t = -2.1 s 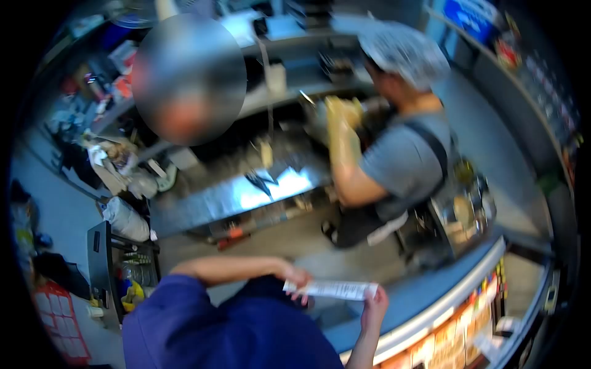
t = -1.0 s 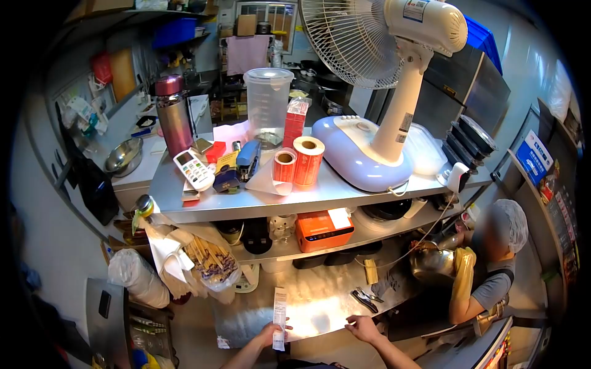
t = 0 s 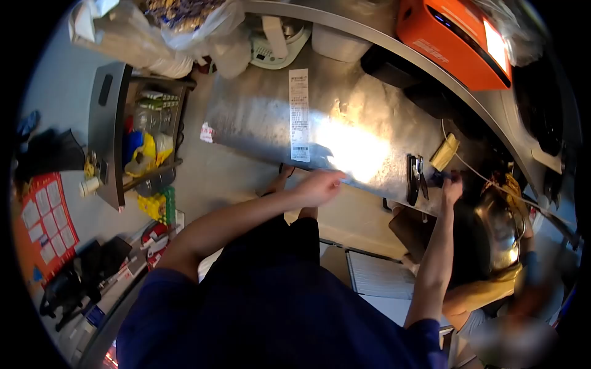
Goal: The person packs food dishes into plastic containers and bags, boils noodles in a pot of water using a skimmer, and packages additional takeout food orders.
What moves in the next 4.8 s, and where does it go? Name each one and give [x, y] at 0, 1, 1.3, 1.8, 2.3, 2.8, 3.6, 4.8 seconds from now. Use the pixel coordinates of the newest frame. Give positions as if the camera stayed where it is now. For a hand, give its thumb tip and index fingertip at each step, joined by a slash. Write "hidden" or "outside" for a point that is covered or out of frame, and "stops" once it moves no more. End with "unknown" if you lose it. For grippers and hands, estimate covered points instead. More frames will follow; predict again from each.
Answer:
clear round plastic lid: hidden hidden hidden hidden hidden hidden [529, 133] [546, 148]
gray cloth: [443, 179] [452, 197] [450, 204] [437, 181] stops
left hand: [340, 188]/[346, 178] [447, 188]/[446, 190] [447, 192]/[450, 193] [322, 180]/[323, 165] [304, 162]/[300, 139] [301, 160]/[299, 136] [417, 170]/[419, 138] unknown
right hand: [447, 179]/[454, 173] [450, 204]/[452, 192] [447, 205]/[453, 194] [425, 176]/[434, 170] [346, 179]/[350, 172] [348, 175]/[352, 171] [524, 181]/[526, 177] [533, 169]/[534, 166]

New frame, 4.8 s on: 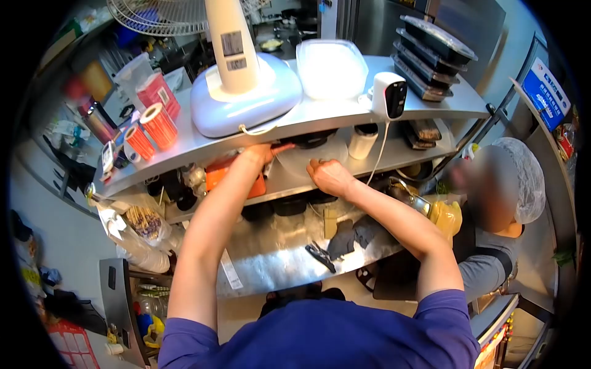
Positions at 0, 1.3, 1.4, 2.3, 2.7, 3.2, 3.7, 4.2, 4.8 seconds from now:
clear round plastic lid: [312, 157] [331, 273] [336, 294] [341, 306] [304, 294] [282, 293] [332, 257] [400, 228] [404, 203]
left hand: [262, 119]/[275, 124] [303, 251]/[311, 231] [307, 263]/[315, 252] [312, 305]/[314, 304] [270, 294]/[272, 294] [253, 291]/[255, 291] [308, 253]/[308, 254] [382, 218]/[382, 220] [388, 191]/[388, 186]
right hand: [319, 176]/[318, 174] [355, 300]/[362, 301] [361, 313]/[368, 313] [380, 317]/[382, 313] [353, 283]/[357, 280] [373, 223]/[377, 222] [387, 218]/[389, 219] [418, 232]/[418, 230] [423, 206]/[423, 208]

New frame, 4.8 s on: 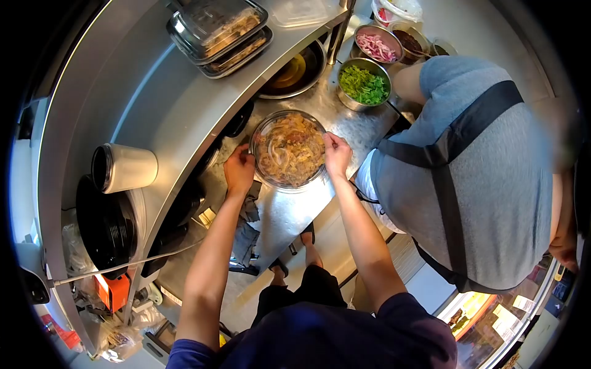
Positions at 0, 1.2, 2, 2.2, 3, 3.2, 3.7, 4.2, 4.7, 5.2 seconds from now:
clear round plastic lid: [289, 150] [223, 299] hidden hidden hidden hidden hidden [233, 360] [198, 316] [187, 317]
round black takeout bowl of food: [289, 148] [226, 291] [198, 282] stops
black rectangular plastic tray: hidden hidden hidden hidden hidden [550, 252] [536, 181] [505, 119] [488, 275] [297, 218]
left hand: [250, 155]/[247, 145] [207, 308]/[205, 301] [231, 291]/[235, 276] [380, 287]/[383, 261] [536, 190]/[531, 174] [448, 214]/[440, 195] [277, 308]/[273, 290] [237, 367]/[234, 355] [211, 341]/[208, 338] [194, 341]/[192, 337]
right hand: [326, 136]/[329, 135] [218, 264]/[219, 260] [473, 351]/[472, 344] [526, 344]/[525, 337] [546, 292]/[546, 286] [534, 248]/[531, 242] [521, 185]/[520, 177] [492, 131]/[497, 117] [477, 282]/[475, 278] [331, 227]/[336, 218]

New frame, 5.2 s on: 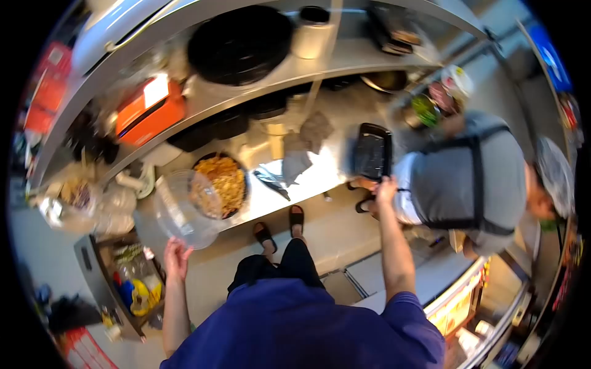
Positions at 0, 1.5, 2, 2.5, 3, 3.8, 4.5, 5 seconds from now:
clear round plastic lid: [188, 209] [169, 247] [167, 251] [175, 233] [186, 224] [184, 230] [215, 184] [207, 185]
black rectangular plastic tray: [372, 152] [172, 146] [166, 150] hidden hidden hidden hidden hidden
black rectangular plastic tray: hidden hidden hidden [268, 174] [377, 127] stops
dark brownish-gray rag: [316, 131] [316, 131] [316, 131] [316, 131] [316, 131] [325, 140] stops
left hand: [177, 243]/[175, 238] [164, 274]/[161, 271] [163, 277]/[160, 274] [167, 263]/[165, 258] [184, 257]/[181, 252] [184, 262]/[181, 258] [189, 199]/[186, 188] [185, 194]/[180, 184]
right hand: [383, 176]/[385, 174] [186, 141]/[187, 140] [174, 138]/[173, 132] [289, 204]/[280, 196] [386, 154]/[385, 145] [325, 141]/[329, 130] [251, 182]/[252, 179] [238, 182]/[236, 169]

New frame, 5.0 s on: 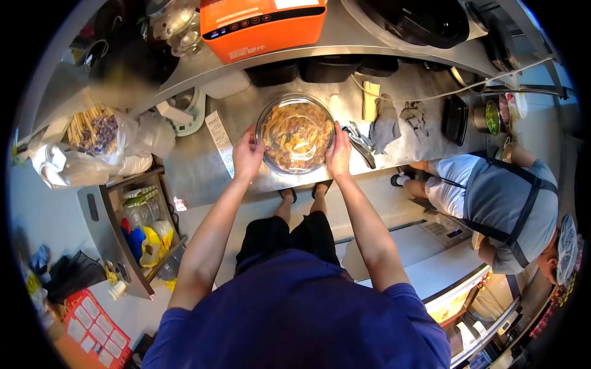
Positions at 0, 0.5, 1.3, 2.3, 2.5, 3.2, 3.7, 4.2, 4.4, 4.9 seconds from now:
clear round plastic lid: [295, 134] [299, 137] [297, 141] [295, 142] [296, 143] [296, 144] [294, 146] [298, 149] stops
round black takeout bowl of food: [295, 136] [297, 138] [294, 141] [293, 143] [294, 142] [293, 145] [291, 147] [298, 150] stops
left hand: [261, 141]/[254, 126] [261, 121]/[262, 115] [298, 99]/[295, 104] [292, 101]/[293, 101] [292, 107]/[289, 106] [291, 103]/[290, 102] [280, 109]/[280, 107] [267, 127]/[268, 120] [286, 139]/[282, 117] [299, 154]/[292, 127]
right hand: [336, 138]/[338, 123] [337, 134]/[336, 118] [338, 129]/[336, 119] [335, 128]/[332, 116] [335, 128]/[332, 116] [334, 124]/[332, 117] [327, 121]/[323, 113] [334, 137]/[331, 127] [330, 129]/[326, 119] [337, 161]/[338, 157]

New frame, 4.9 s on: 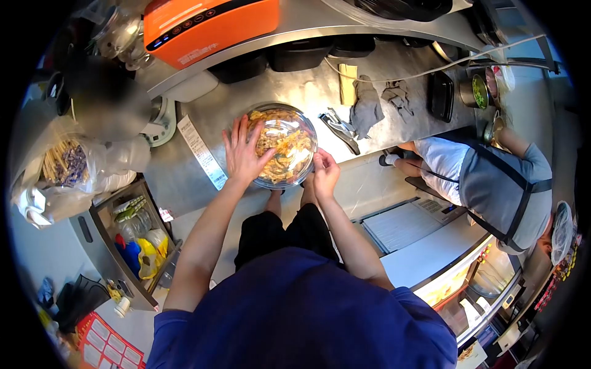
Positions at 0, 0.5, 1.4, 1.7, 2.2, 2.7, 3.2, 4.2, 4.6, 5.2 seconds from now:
clear round plastic lid: [277, 146] [271, 147] [267, 149] [274, 146] [281, 146] [283, 143] [293, 150] [278, 135] [272, 134] [271, 129]
round black takeout bowl of food: [277, 146] [271, 147] [270, 149] [276, 145] [280, 145] [281, 143] [278, 142] [275, 132] stops
left hand: [275, 151]/[265, 123] [301, 179]/[304, 146] [280, 155]/[274, 117] [286, 148]/[263, 115] [283, 146]/[265, 113] [283, 144]/[261, 108] [287, 140]/[283, 109] [264, 139]/[250, 114] [266, 132]/[250, 102] [262, 128]/[239, 107]
right hand: [317, 154]/[318, 148] [314, 140]/[313, 132] [279, 118]/[279, 105] [295, 143]/[306, 122] [284, 131]/[289, 109] [300, 136]/[315, 114] [292, 135]/[306, 111] [291, 136]/[310, 111] [281, 122]/[288, 93] [288, 131]/[307, 109]

